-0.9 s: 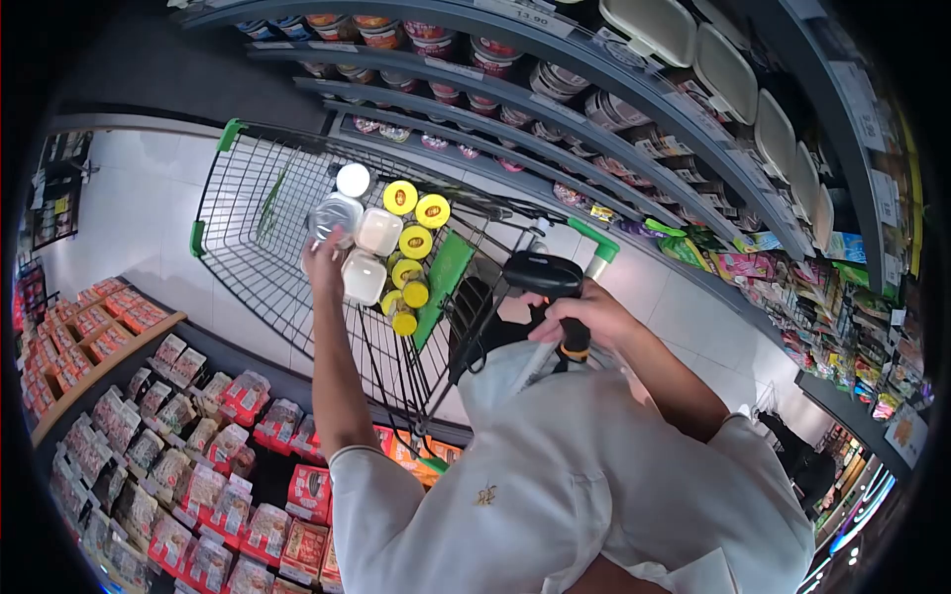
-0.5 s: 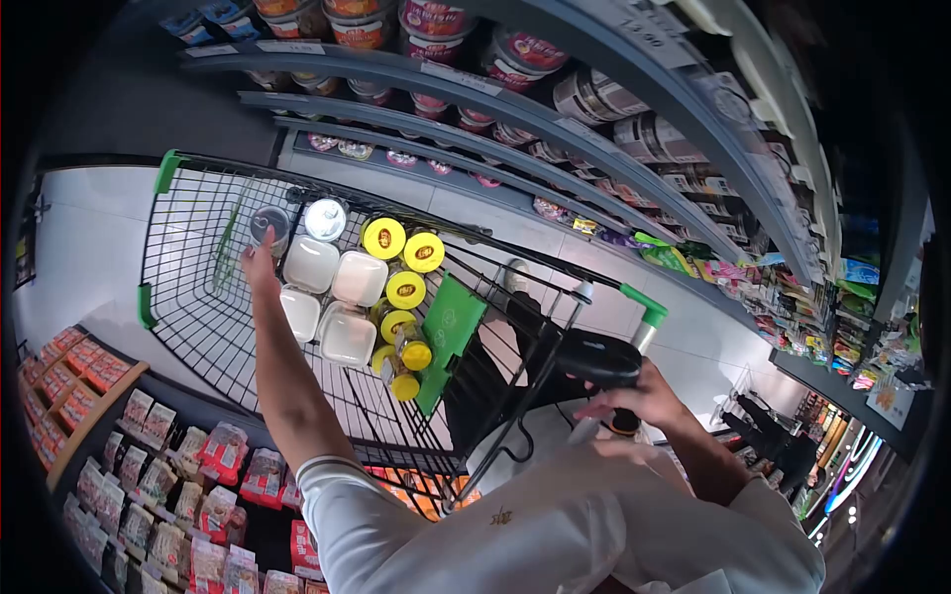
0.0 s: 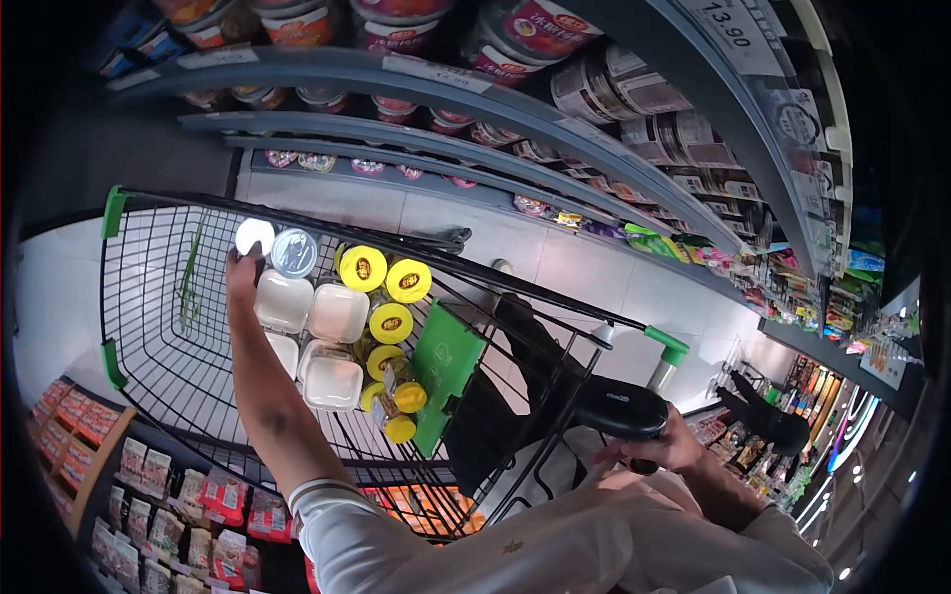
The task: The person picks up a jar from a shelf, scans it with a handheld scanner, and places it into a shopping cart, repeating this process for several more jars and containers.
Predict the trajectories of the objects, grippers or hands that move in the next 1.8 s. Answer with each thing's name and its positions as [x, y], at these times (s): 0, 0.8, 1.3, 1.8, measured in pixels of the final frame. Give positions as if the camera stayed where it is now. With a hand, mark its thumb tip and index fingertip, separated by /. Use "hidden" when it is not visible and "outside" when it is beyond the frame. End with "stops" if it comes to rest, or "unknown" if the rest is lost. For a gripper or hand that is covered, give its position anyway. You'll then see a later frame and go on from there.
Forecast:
clear jar with silver lid: [254, 238] [284, 243] stops
black handheld barcode scanner: [618, 408] [621, 435] [637, 461] hidden
clear jar with silver lid: hidden hidden [754, 207] [768, 236]
left hand: [257, 240]/[250, 239] [740, 277]/[754, 228] [765, 210]/[759, 182] [772, 258]/[758, 218]
right hand: [621, 447]/[606, 416] [632, 467]/[625, 463] [640, 477]/[635, 469] [636, 474]/[625, 451]

